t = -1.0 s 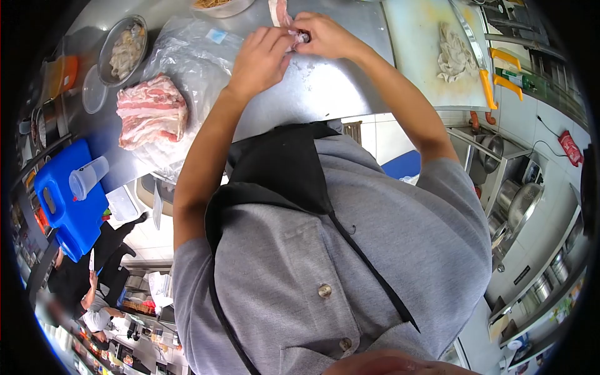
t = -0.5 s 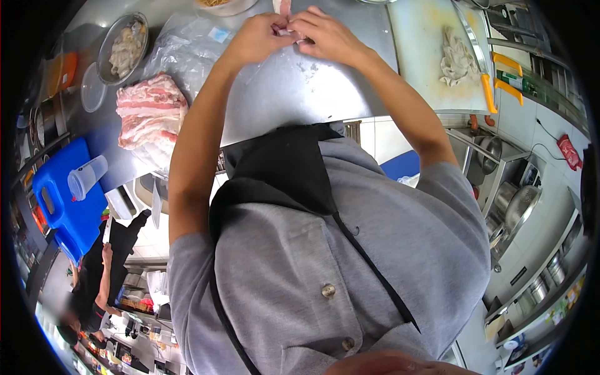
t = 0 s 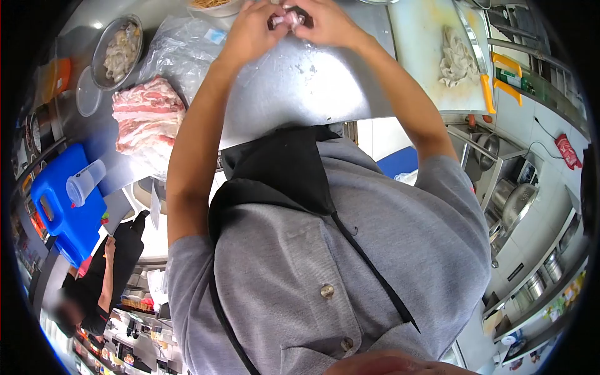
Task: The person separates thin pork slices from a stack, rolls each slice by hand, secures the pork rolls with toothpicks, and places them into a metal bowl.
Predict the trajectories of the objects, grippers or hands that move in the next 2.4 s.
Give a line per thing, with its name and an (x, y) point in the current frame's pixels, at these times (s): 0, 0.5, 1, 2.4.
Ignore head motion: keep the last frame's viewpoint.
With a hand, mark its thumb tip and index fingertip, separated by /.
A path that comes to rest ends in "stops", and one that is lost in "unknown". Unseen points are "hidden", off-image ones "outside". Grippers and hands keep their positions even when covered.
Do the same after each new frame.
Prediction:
thin pork belly slice: (291, 19) (287, 9) (288, 16) (267, 23)
left hand: (283, 26)/(281, 13) (282, 16)/(287, 2) (274, 16)/(275, 6) (276, 26)/(263, 14)
right hand: (293, 24)/(289, 8) (289, 12)/(291, 2) (292, 24)/(287, 10) outside

